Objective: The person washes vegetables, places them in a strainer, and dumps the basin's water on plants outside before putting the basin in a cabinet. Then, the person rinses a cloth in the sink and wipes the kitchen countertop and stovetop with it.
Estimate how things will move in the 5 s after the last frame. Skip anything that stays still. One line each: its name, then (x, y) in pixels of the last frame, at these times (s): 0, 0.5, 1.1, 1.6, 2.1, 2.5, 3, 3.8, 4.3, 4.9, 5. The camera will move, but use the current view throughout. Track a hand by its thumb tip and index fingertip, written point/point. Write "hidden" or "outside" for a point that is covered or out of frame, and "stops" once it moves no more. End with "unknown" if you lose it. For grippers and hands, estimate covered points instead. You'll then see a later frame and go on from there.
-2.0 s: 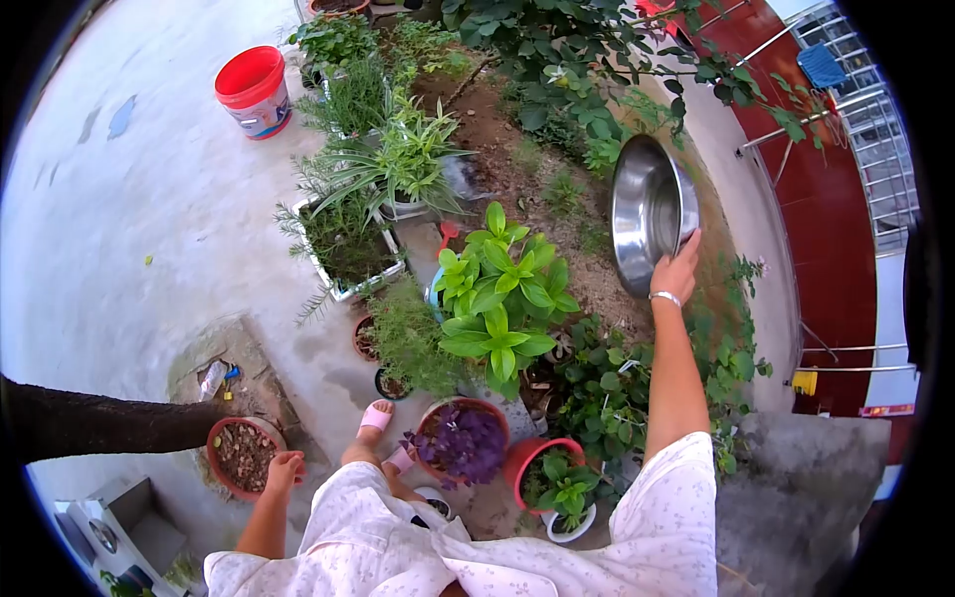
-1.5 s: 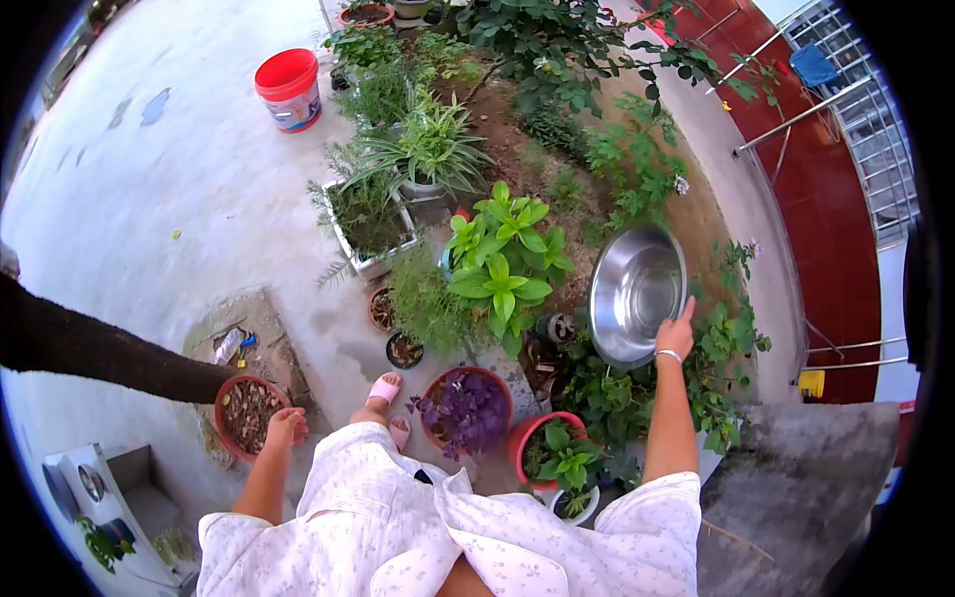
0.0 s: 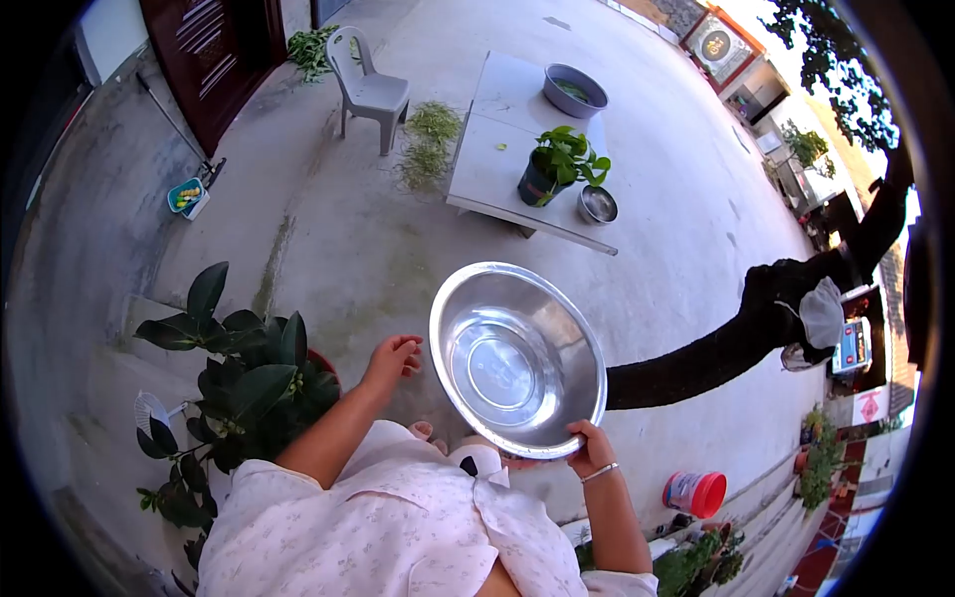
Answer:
stainless steel basin: (516, 360) (393, 202) (358, 109) (399, 88) (421, 44) (439, 32) (439, 18) (430, 14) outside (477, 5) (471, 2)
gray plastic chair: (370, 90) (370, 90) (370, 90) (370, 90) (370, 90) (366, 90) (356, 69) (261, 94) stops
left hand: (413, 341)/(422, 339) (317, 255)/(318, 248) (241, 207)/(240, 207) (271, 118)/(269, 119) (309, 61)/(307, 66) (333, 47)/(319, 53) (322, 30)/(321, 35) (253, 71)/(249, 83) (307, 59)/(309, 68) outside outside
right hand: (571, 422)/(570, 425) (471, 208)/(470, 212) (407, 110)/(408, 109) (437, 95)/(438, 95) (450, 51)/(453, 49) (455, 33)/(459, 30) (453, 18)/(457, 15) (449, 11)/(451, 9) outside outside/(486, 1) outside

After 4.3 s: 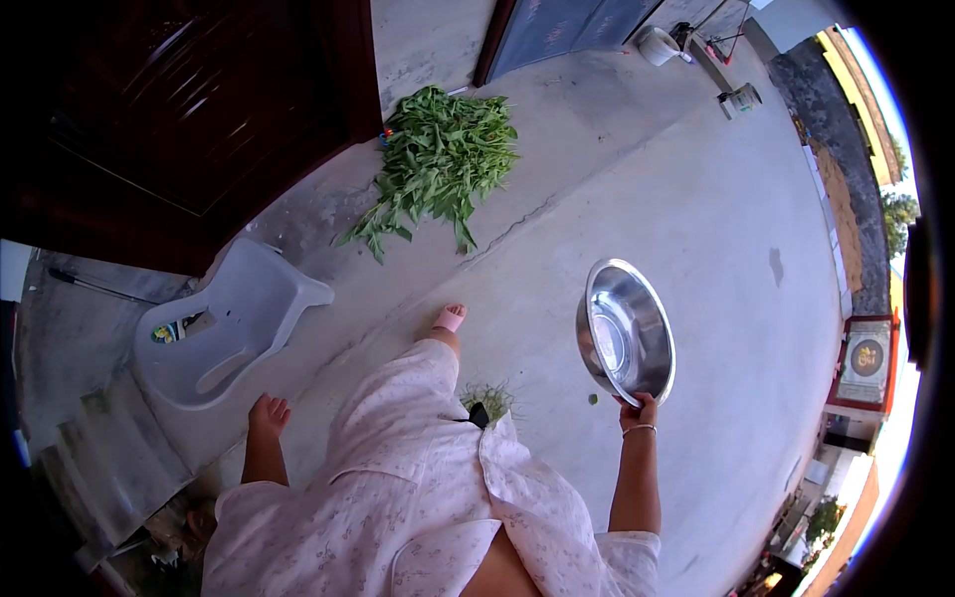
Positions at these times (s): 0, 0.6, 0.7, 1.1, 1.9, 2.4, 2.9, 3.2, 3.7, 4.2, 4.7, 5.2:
stainless steel basin: (625, 331) (681, 364) (684, 341) (704, 179) (659, 17) outside outside outside outside outside outside outside
blue striped door curtain panel: (537, 33) (537, 33) (537, 33) (537, 33) (537, 33) outside outside outside outside hidden hidden hidden
blue striped door curtain panel: (615, 22) (615, 22) (615, 22) (615, 22) (615, 22) (615, 22) outside outside hidden hidden hidden hidden
left hand: (260, 392)/(267, 395) (473, 162)/(472, 164) (494, 149)/(494, 151) (585, 81)/(582, 82) outside outside outside outside outside outside outside outside
right hand: (635, 396)/(634, 396) (698, 379)/(693, 380) (703, 349)/(699, 350) (716, 193)/(716, 193) (690, 34)/(688, 35) outside outside outside outside outside outside outside

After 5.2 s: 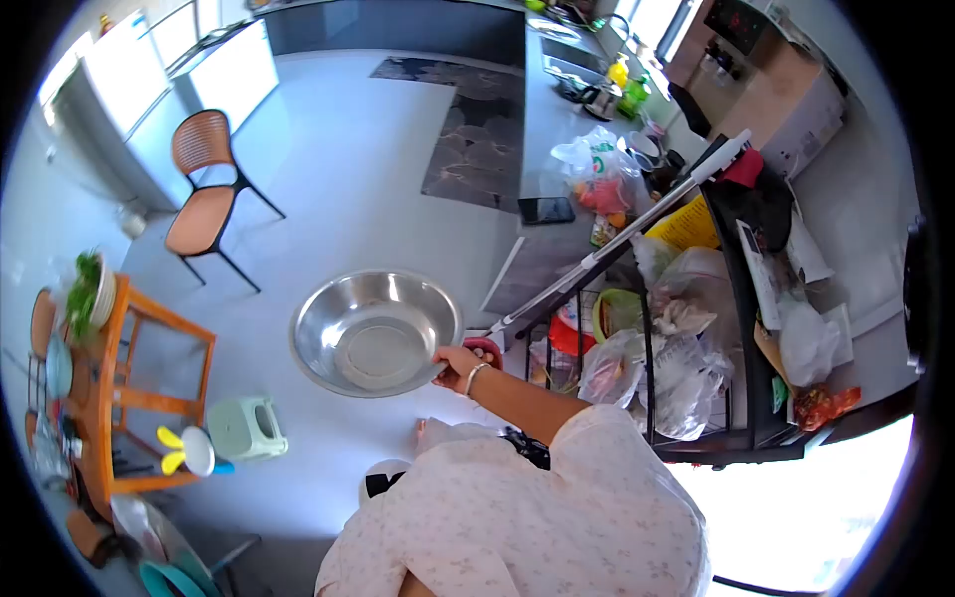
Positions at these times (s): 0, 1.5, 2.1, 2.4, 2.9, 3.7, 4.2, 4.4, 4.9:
stainless steel basin: (376, 333) (414, 92) (489, 18) (465, 62) (471, 143) (439, 177) (458, 158) (475, 154) (509, 136)
dark cabinet door: hidden (514, 192) (514, 192) (514, 192) (514, 192) (501, 176) (480, 148) (487, 142) (488, 142)
left hand: (332, 519)/(334, 518) (379, 93)/(382, 105) (461, 22)/(461, 24) (441, 60)/(442, 63) (471, 113)/(467, 126) (510, 108)/(505, 111) (483, 87)/(480, 85) stops
right hand: (431, 355)/(433, 356) (446, 106)/(448, 112) (488, 114)/(488, 124) (485, 113)/(482, 127) (446, 162)/(444, 165) (406, 170)/(405, 171) (443, 160)/(443, 160) (458, 157)/(459, 157) (485, 138)/(485, 139)

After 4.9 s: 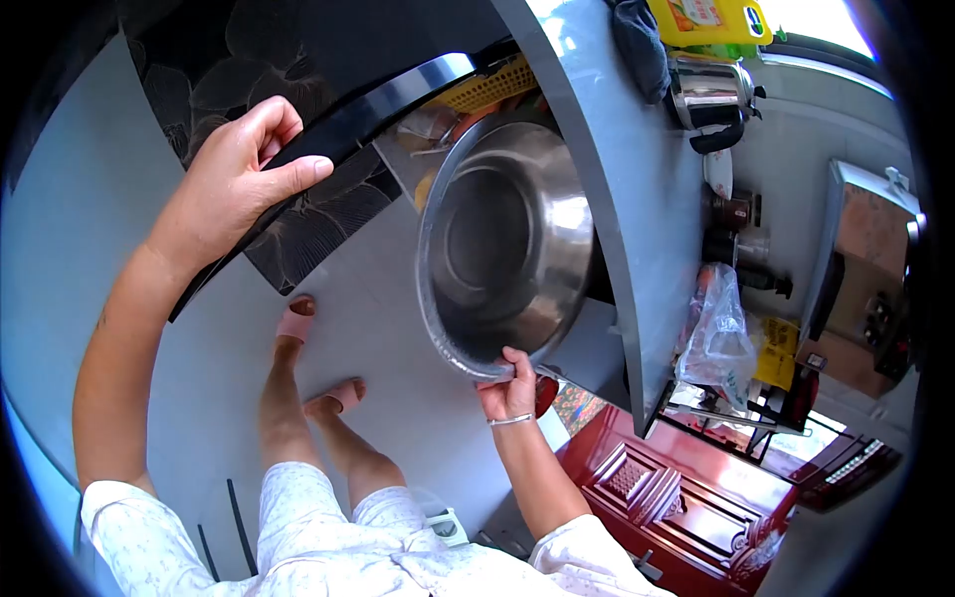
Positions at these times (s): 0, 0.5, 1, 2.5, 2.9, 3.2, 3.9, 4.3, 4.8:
stainless steel basin: (504, 243) (567, 208) hidden hidden hidden hidden hidden hidden hidden
dark cabinet door: (328, 146) (304, 167) (304, 189) hidden hidden hidden hidden hidden hidden
gray and green cloth: (639, 48) (639, 48) (639, 48) (639, 48) (654, 61) (707, 186) (678, 179) (717, 205) (660, 70)
steel kettle with black handle: (710, 94) (710, 94) (710, 94) (710, 94) (710, 94) (710, 94) (744, 89) (739, 30) outside
left hand: (326, 165)/(285, 150) (340, 163)/(284, 155) (365, 194)/(309, 197) (735, 203)/(732, 179) (684, 98)/(690, 78) (740, 205)/(727, 178) (756, 121)/(745, 122) (765, 50)/(749, 49) unknown
right hand: (506, 346)/(510, 352) (598, 239)/(589, 231) (587, 225)/(581, 216) (748, 248)/(738, 227) (740, 204)/(725, 190) (730, 200)/(711, 191) (684, 162)/(692, 142) (735, 188)/(743, 168) (667, 74)/(667, 60)

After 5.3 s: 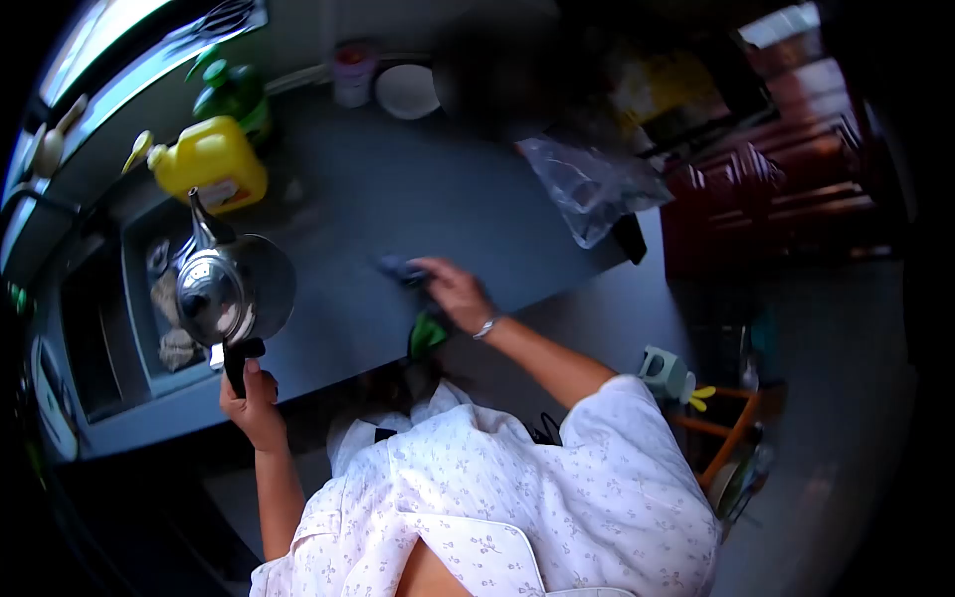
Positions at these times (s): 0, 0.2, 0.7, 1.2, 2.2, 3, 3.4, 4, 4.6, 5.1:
gray and green cloth: (415, 291) (544, 274) (419, 293) (358, 316) (246, 413) (105, 445) (82, 400) (52, 355) (56, 351) (70, 277)
steel kettle with black handle: (231, 291) (283, 242) (350, 189) (371, 188) stops
left hand: (249, 357)/(257, 359) (304, 301)/(306, 315) (382, 228)/(372, 232) (352, 317)/(326, 309) (269, 538)/(263, 533) (173, 505)/(170, 499) (155, 495)/(154, 490) (71, 409)/(62, 406) (61, 424)/(56, 415) (61, 418)/(51, 410)
right hand: (435, 280)/(420, 261) (543, 259)/(550, 239) (428, 321)/(412, 293) (380, 344)/(359, 316) (276, 405)/(250, 405) (123, 449)/(113, 453) (88, 394)/(81, 394) (54, 339)/(51, 332) (76, 365)/(67, 362) (73, 255)/(76, 250)

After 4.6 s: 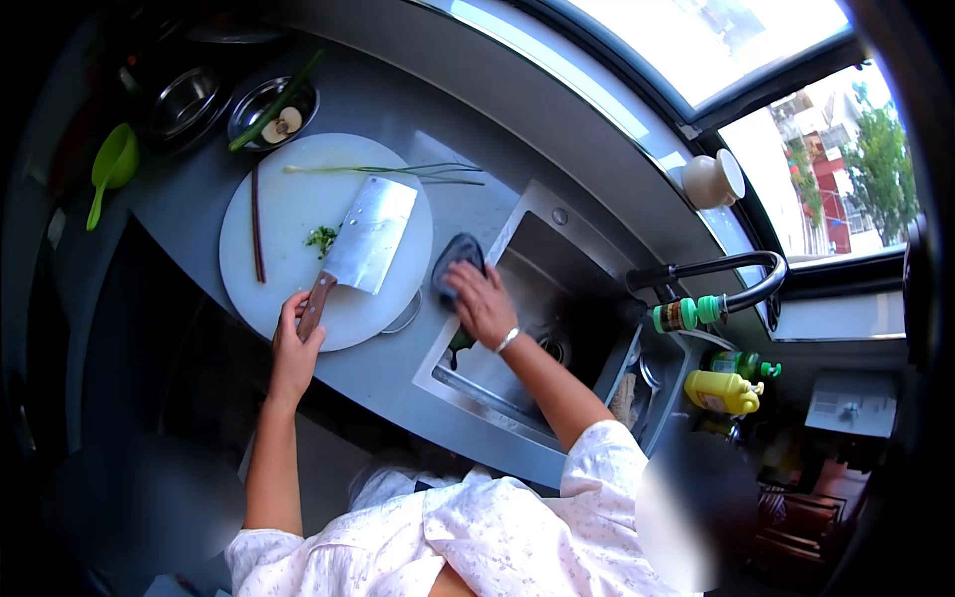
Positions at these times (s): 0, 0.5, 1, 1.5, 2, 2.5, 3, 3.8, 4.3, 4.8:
gray and green cloth: (458, 269) (556, 246) (583, 328) (599, 318) (614, 309) (604, 335) (604, 339) (610, 330) (613, 334) (611, 344)
black faucet with green nozzle: (719, 284) (719, 284) (719, 284) (688, 254) (708, 278) stops
left hand: (325, 323)/(313, 291) (350, 328)/(339, 296) (576, 321)/(575, 308) unknown
right hand: (459, 313)/(443, 289) (579, 236)/(576, 229) (644, 338)/(650, 321) (683, 307)/(685, 295) (624, 316)/(623, 303) (616, 319)/(609, 314) (614, 308)/(609, 319) (607, 312)/(605, 290) (604, 301)/(605, 281) (623, 320)/(627, 297)

